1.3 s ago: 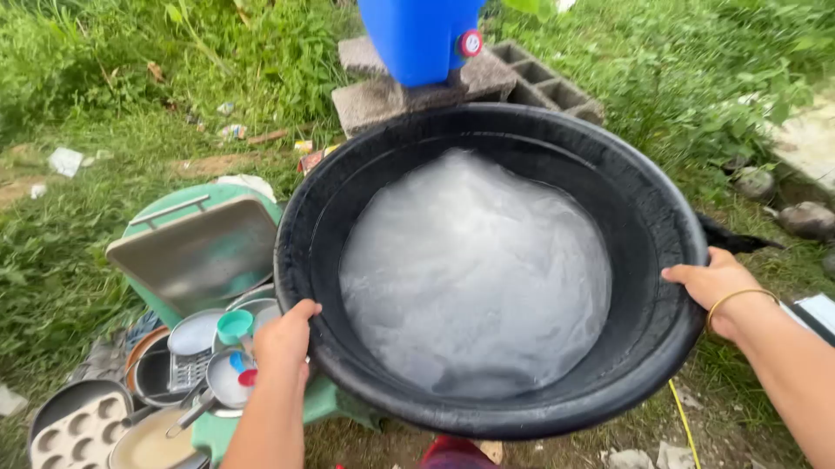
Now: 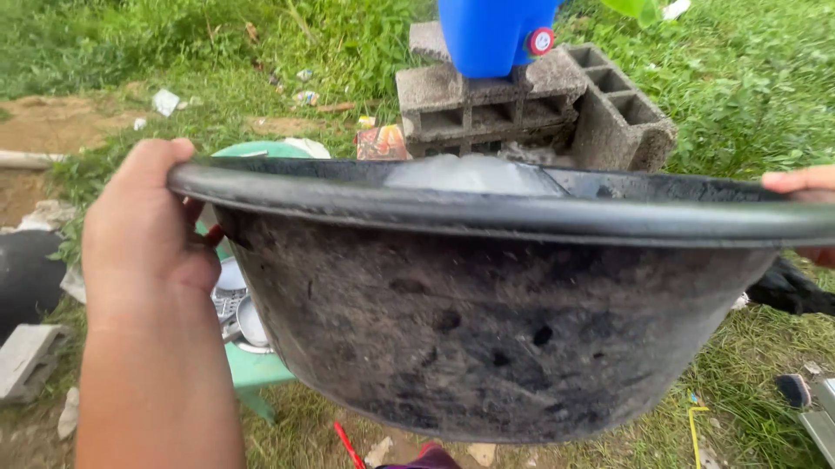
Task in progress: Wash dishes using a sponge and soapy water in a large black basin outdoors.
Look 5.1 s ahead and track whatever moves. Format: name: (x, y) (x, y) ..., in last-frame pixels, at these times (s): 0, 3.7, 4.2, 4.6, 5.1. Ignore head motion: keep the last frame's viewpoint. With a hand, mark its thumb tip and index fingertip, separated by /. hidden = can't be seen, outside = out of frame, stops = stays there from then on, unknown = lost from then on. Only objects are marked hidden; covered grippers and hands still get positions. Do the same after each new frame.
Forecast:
large black basin: (502, 287) (446, 194) (468, 208) (441, 226) (473, 278)
right hand: (760, 182)/(737, 214) (597, 280)/(580, 249) (614, 279)/(600, 215) (647, 296)/(641, 244) (553, 426)/(519, 389)

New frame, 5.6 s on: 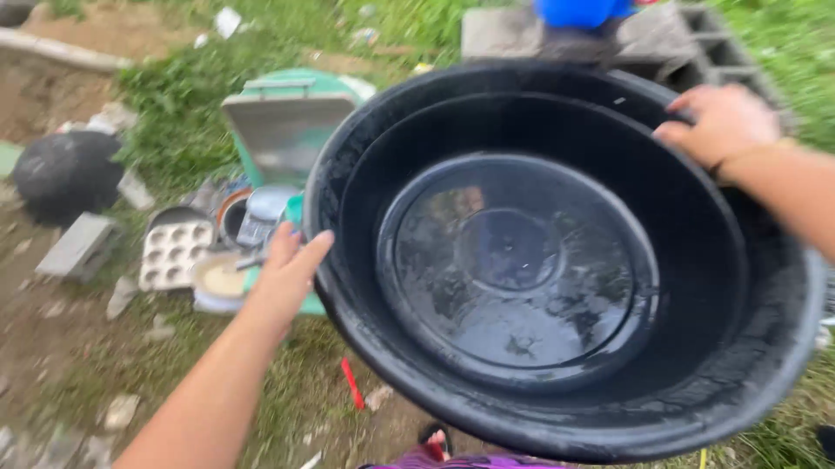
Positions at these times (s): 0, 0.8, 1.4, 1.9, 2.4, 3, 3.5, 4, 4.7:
large black basin: (548, 261) (551, 241) (581, 220) (549, 213) (554, 210) (569, 238) (576, 246) (578, 250) (560, 247)
left hand: (329, 249)/(298, 223) (377, 282)/(309, 238) (396, 291)/(326, 253) (399, 271)/(367, 222) (404, 268)/(373, 222) (409, 276)/(375, 222) (515, 283)/(494, 229) outside outside
right hand: (653, 139)/(670, 117) (638, 67)/(651, 69) (670, 57)/(661, 47) (620, 152)/(599, 137) (649, 222)/(617, 197) outside outside outside (786, 261)/(769, 266)

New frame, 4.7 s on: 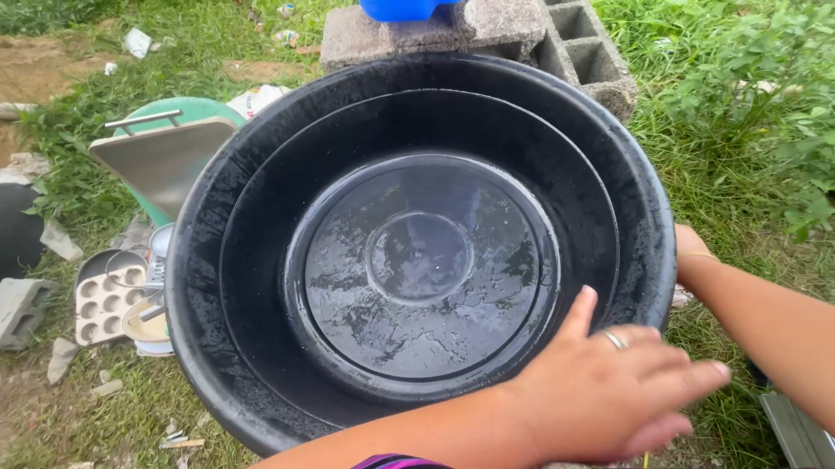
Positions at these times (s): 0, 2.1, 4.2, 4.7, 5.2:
large black basin: (420, 261) (420, 261) (420, 261) (420, 261) (367, 244)
yellow-green sponge: hidden (478, 49) (397, 118) (408, 280) (342, 185)
left hand: (676, 432)/(720, 374) (477, 28)/(480, 28) (388, 78)/(397, 90) (309, 193)/(309, 174) (214, 222)/(204, 167)

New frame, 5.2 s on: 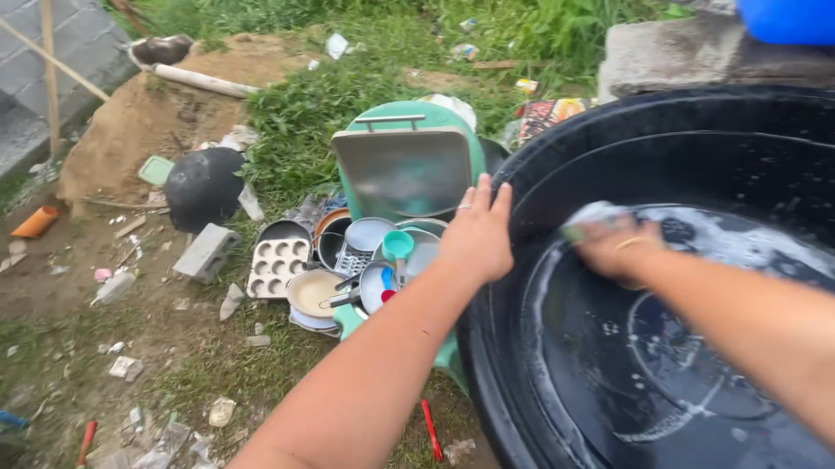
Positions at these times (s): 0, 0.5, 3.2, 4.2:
large black basin: (678, 313) (684, 307) (710, 330) (711, 321)
yellow-green sponge: (594, 221) (523, 297) (655, 307) outside
right hand: (582, 246)/(586, 228) (543, 331)/(535, 318) (670, 329)/(656, 321) outside

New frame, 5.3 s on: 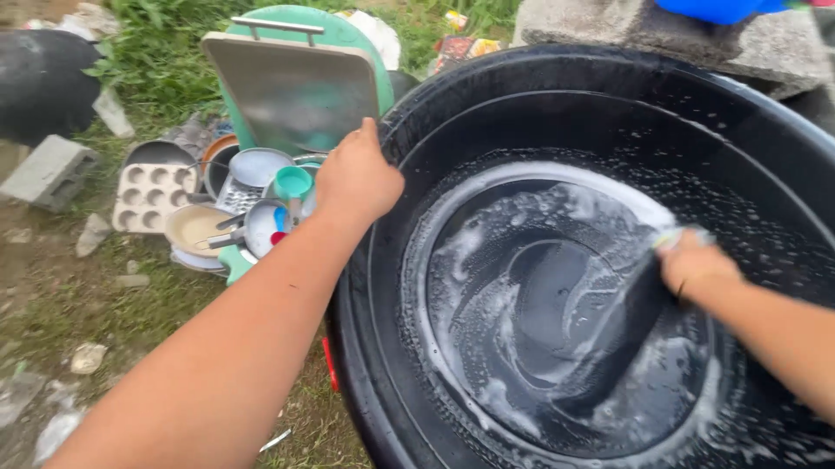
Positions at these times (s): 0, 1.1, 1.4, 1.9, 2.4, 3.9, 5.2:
large black basin: (574, 280) (566, 269) (589, 278) (593, 295) (572, 275) (585, 292) (580, 278)
yellow-green sponge: (678, 241) (472, 77) (398, 352) outside (631, 70) outside (444, 390)
left hand: (383, 168)/(360, 112) (373, 112)/(379, 125) (401, 138)/(376, 113) (379, 174)/(370, 112) (373, 176)/(365, 114) (432, 299)/(440, 250) (445, 307)/(447, 271)
right hand: (653, 248)/(677, 240) (472, 71)/(480, 78) (408, 348)/(403, 325) outside/(832, 331) (618, 79)/(610, 69) outside (461, 403)/(444, 374)

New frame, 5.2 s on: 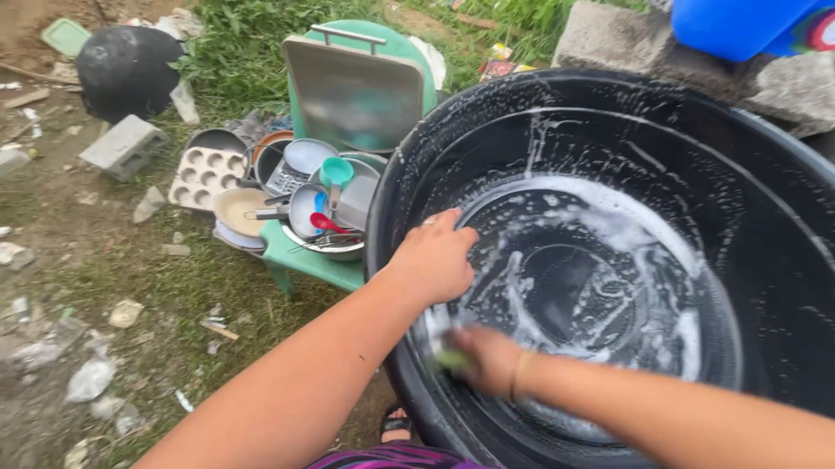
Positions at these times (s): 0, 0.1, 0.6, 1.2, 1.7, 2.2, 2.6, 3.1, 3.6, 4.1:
large black basin: (587, 280) (584, 277) (589, 304) stops
yellow-green sponge: (450, 353) (478, 351) (608, 340) (518, 326) (511, 323) (509, 322) (503, 321) (508, 320) (611, 295) hidden
clear square plastic container: (356, 202) (356, 202) (356, 202) (356, 202) (356, 202) (357, 189) (364, 178) (370, 146) (384, 66) (707, 280)
left hand: (462, 265)/(468, 238) (463, 269)/(468, 241) (461, 226)/(474, 203) (330, 259)/(324, 284) (366, 232)/(367, 227) (369, 223)/(381, 200) (361, 176)/(367, 158) (364, 144)/(366, 118) (331, 102)/(317, 44) (597, 239)/(588, 208)
right hand: (464, 365)/(453, 340) (460, 295)/(456, 288) (610, 350)/(622, 333) (516, 344)/(519, 320) (511, 341)/(516, 315) (509, 343)/(516, 313) (504, 338)/(512, 310) (507, 337)/(514, 308) (620, 296)/(614, 272) (589, 289)/(575, 270)

